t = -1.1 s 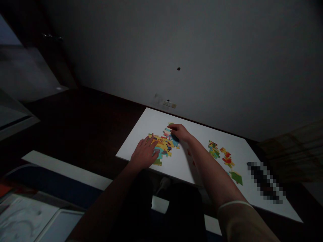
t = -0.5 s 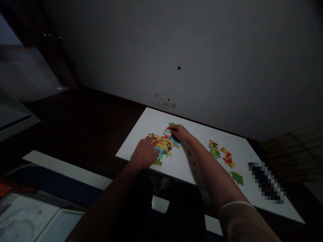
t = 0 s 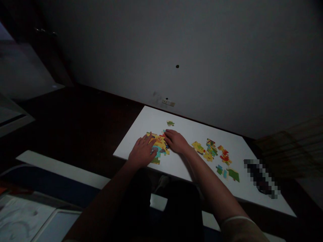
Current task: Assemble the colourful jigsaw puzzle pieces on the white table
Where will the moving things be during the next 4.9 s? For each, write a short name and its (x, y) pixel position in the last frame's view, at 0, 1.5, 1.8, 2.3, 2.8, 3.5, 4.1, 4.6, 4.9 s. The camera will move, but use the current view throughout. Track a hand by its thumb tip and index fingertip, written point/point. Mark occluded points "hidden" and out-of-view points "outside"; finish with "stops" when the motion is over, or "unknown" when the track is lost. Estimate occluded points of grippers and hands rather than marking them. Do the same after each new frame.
blue puzzle piece: (210, 143) (210, 143) (210, 143) (209, 144) (210, 145) (179, 144) (187, 139) (180, 141) (182, 142)
right hand: (164, 138)/(162, 134) (209, 149)/(215, 148) (225, 151)/(223, 149) (205, 145)/(213, 146) (208, 146)/(212, 142) (181, 144)/(179, 137) (186, 140)/(185, 134) (179, 139)/(179, 137) (189, 138)/(184, 135)

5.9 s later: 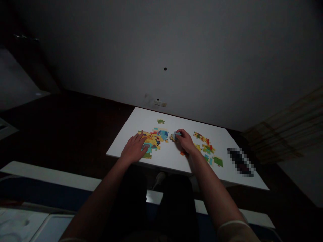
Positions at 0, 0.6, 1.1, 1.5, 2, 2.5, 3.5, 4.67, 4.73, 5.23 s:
blue puzzle piece: (177, 135) (169, 137) (171, 139) (168, 139) stops
green and light blue puzzle piece: (208, 159) (208, 159) (208, 159) (208, 159) (208, 159) (208, 159) (208, 159) (206, 160) (206, 159) (199, 150)
right hand: (176, 135)/(176, 134) (169, 137)/(168, 135) (177, 137)/(173, 135) (202, 142)/(198, 139) (221, 161)/(218, 158) (208, 162)/(210, 157) (209, 162)/(209, 158) (204, 163)/(205, 157) (204, 163)/(205, 157) (201, 150)/(199, 144)

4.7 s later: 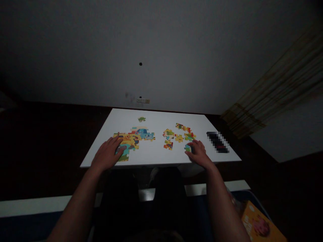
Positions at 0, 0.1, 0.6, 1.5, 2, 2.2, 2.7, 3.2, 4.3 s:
green and light blue puzzle piece: (188, 148) (188, 148) (178, 140) (154, 139) (154, 144) (154, 144) (154, 145) (154, 145) (150, 129)
right hand: (187, 152)/(188, 146) (187, 152)/(188, 146) (181, 140)/(179, 135) (157, 141)/(162, 132) (158, 143)/(159, 137) (158, 143)/(159, 137) (158, 144)/(161, 138) (159, 144)/(160, 139) (152, 126)/(151, 123)

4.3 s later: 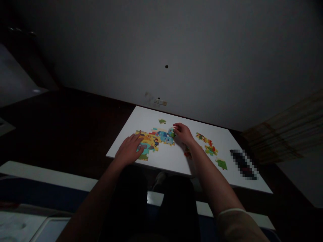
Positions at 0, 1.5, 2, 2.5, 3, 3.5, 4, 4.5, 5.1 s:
right hand: (173, 130)/(173, 127) (169, 133)/(167, 133) (163, 141)/(166, 132) (164, 147)/(163, 142) (202, 152)/(199, 148) (198, 152)/(196, 151) (190, 157)/(191, 151) (199, 155)/(196, 152) (200, 152)/(202, 149)

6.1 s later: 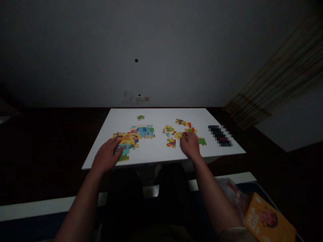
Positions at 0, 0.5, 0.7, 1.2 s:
yellow patterned puzzle piece: (179, 122) (179, 121) (179, 122) (169, 131)
right hand: (183, 137)/(183, 133) (179, 124)/(179, 119) (179, 125)/(180, 120) (168, 131)/(168, 129)

